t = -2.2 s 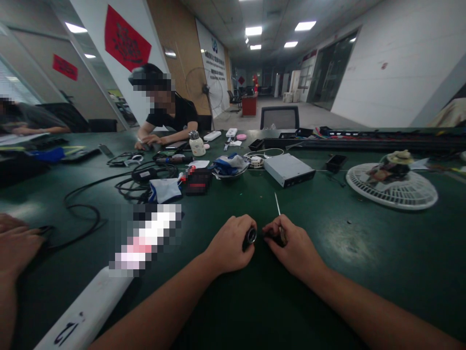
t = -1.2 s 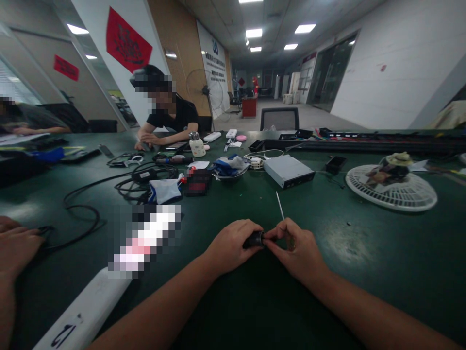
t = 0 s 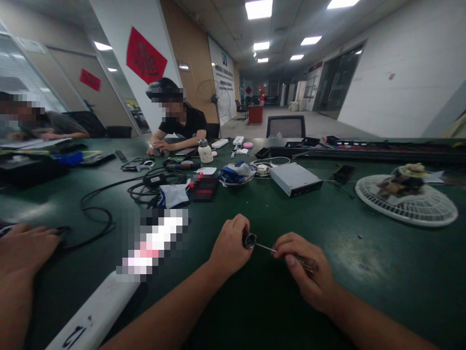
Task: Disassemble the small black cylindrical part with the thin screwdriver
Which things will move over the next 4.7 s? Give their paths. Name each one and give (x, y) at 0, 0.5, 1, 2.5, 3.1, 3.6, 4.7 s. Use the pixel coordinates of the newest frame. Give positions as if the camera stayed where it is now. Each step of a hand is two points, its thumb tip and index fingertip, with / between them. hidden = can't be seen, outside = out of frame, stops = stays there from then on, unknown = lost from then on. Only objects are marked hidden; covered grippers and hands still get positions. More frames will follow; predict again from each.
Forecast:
thin screwdriver with amber handle: (290, 257) (289, 258) (291, 261) (287, 261) (287, 265) (288, 261) (270, 251)
small round dark metal insert: (250, 241) (254, 247) (257, 247) (256, 247) (257, 250) (257, 249) (264, 267)
left hand: (248, 238)/(249, 234) (258, 243)/(252, 240) (260, 244)/(253, 241) (260, 245)/(252, 243) (259, 244)/(252, 245) (259, 244)/(252, 245) (249, 237)/(256, 231)
right hand: (288, 256)/(276, 259) (282, 259)/(270, 260) (284, 259)/(276, 262) (279, 260)/(272, 263) (278, 262)/(272, 266) (277, 261)/(271, 265) (268, 274)/(267, 268)

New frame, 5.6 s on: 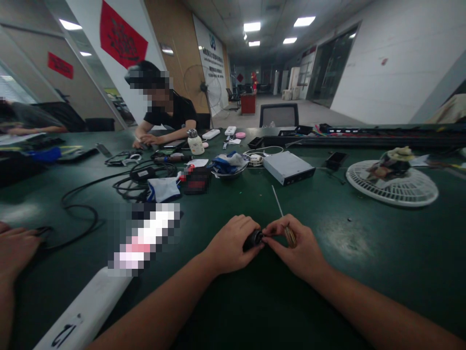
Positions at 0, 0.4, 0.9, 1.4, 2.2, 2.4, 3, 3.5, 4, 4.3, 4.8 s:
small black cylindrical housing: (253, 239) (255, 246) (240, 228) (243, 233) (247, 236) (245, 234) (246, 236) stops
thin screwdriver with amber handle: (285, 221) (280, 222) (278, 233) (278, 251) (281, 249) (278, 251) (281, 248) (280, 252) (280, 249) (280, 246) (278, 251)
small round dark metal insert: (261, 237) (251, 233) (241, 229) (245, 234) (251, 237) (247, 235) (248, 237) (248, 237) (246, 237) (244, 237) (259, 250)
left hand: (262, 245)/(260, 239) (267, 254)/(264, 244) (249, 227)/(244, 224) (252, 229)/(247, 227) (255, 236)/(249, 233) stops
right hand: (268, 240)/(280, 236) (266, 243)/(272, 236) (285, 240)/(266, 232) (272, 250)/(262, 256) (274, 248)/(268, 257) (272, 251)/(264, 259) (280, 243)/(271, 256) (278, 250)/(268, 260) (276, 242)/(270, 258) (275, 244)/(266, 256) (273, 245)/(269, 260)

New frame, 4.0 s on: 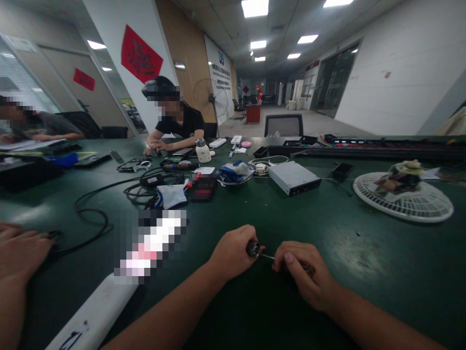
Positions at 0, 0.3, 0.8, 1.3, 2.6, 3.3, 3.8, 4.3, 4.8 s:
small black cylindrical housing: (253, 249) (252, 247) (253, 249) (250, 240) (259, 249) (261, 251) (251, 238) (254, 243) (255, 244)
thin screwdriver with amber handle: (288, 263) (287, 260) (285, 265) (291, 251) (294, 243) (290, 249) (288, 259) stops
small round dark metal insert: (256, 250) (254, 249) (269, 264) (269, 264) (269, 248) (272, 252) (255, 239) (257, 243) (258, 245)
left hand: (261, 249)/(254, 246) (262, 248)/(253, 246) (263, 250)/(255, 247) (259, 241)/(252, 239) (262, 257)/(266, 247) (262, 257)/(270, 248) (249, 241)/(255, 234) (253, 244)/(257, 238) (253, 244)/(258, 240)
right hand: (283, 256)/(277, 272) (283, 258)/(274, 270) (281, 259)/(277, 275) (277, 256)/(280, 263) (276, 250)/(287, 250) (276, 254)/(283, 257) (282, 253)/(268, 257) (279, 250)/(269, 260) (280, 252)/(274, 265)

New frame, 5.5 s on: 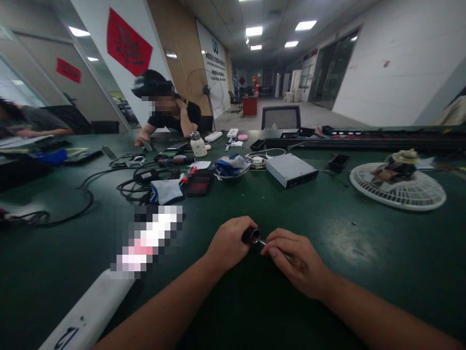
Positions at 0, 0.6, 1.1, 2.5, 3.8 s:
thin screwdriver with amber handle: (282, 254) (279, 239) (281, 236) (291, 232) (285, 245)
small round dark metal insert: (256, 237) (260, 247) (264, 244) (265, 238) (252, 228)
left hand: (250, 239)/(256, 233) (247, 231)/(255, 226) (247, 232)/(256, 228) (252, 236)/(267, 222) (247, 231)/(252, 223)
right hand: (271, 250)/(264, 257) (267, 244)/(266, 247) (270, 253)/(274, 249) (272, 241)/(284, 241) (286, 246)/(267, 242)

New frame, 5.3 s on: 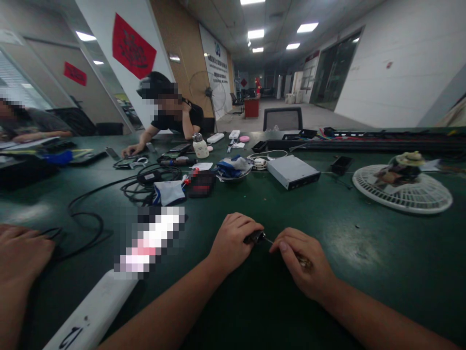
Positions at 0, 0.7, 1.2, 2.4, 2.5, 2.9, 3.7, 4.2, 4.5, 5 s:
small black cylindrical housing: (255, 237) (252, 239) (249, 231) (258, 244) (260, 247) (259, 244) (256, 242) (257, 241) (257, 241) (255, 237)
thin screwdriver with amber handle: (288, 252) (285, 256) (287, 238) (293, 235) (290, 238) (290, 238) (286, 240) (284, 237) (286, 236) (287, 249)
small round dark metal insert: (261, 237) (260, 246) (271, 246) (266, 242) (267, 246) (267, 243) (264, 242) (266, 241) (266, 241) (262, 237)
left hand: (253, 236)/(263, 232) (252, 237)/(263, 232) (249, 233)/(260, 214) (263, 249)/(266, 241) (263, 250)/(265, 243) (263, 250)/(265, 240) (260, 248)/(264, 239) (261, 247)/(265, 238) (260, 247)/(264, 237) (257, 241)/(261, 233)
right hand: (278, 247)/(270, 256) (274, 250)/(267, 259) (275, 242)/(271, 241) (275, 243)/(284, 246) (275, 244)/(284, 247) (275, 246)/(282, 250) (274, 249)/(281, 254) (276, 247)/(279, 250) (275, 247)/(281, 249) (275, 254)/(284, 263)

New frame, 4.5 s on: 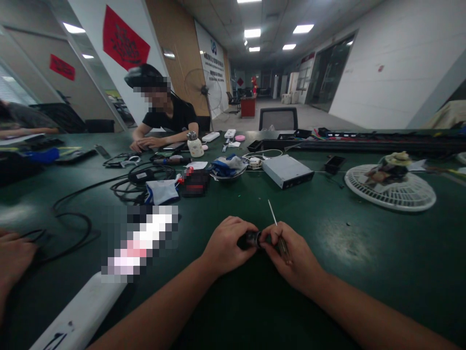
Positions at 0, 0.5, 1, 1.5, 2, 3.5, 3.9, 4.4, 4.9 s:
small black cylindrical housing: (250, 239) (249, 235) (243, 234) (245, 238) (246, 242) (247, 244) (248, 243) (247, 238) (248, 233)
thin screwdriver with amber handle: (280, 234) (280, 247) (275, 246) (279, 259) (280, 260) (281, 261) (281, 260) (286, 231) (275, 230)
small round dark metal insert: (259, 239) (256, 235) (246, 235) (247, 238) (249, 243) (251, 245) (251, 244) (259, 243) (264, 237)
left hand: (253, 245)/(258, 235) (251, 240)/(254, 232) (243, 235)/(242, 231) (246, 236)/(242, 236) (246, 239)/(246, 240) (245, 245)/(246, 245) (245, 244)/(245, 245) (246, 240)/(244, 239) (249, 238)/(250, 228)
right hand: (269, 245)/(274, 247) (268, 252)/(277, 260) (285, 257)/(260, 249) (274, 258)/(259, 263) (274, 256)/(262, 264) (273, 256)/(263, 268) (272, 257)/(263, 268) (282, 231)/(274, 231) (271, 244)/(267, 241)

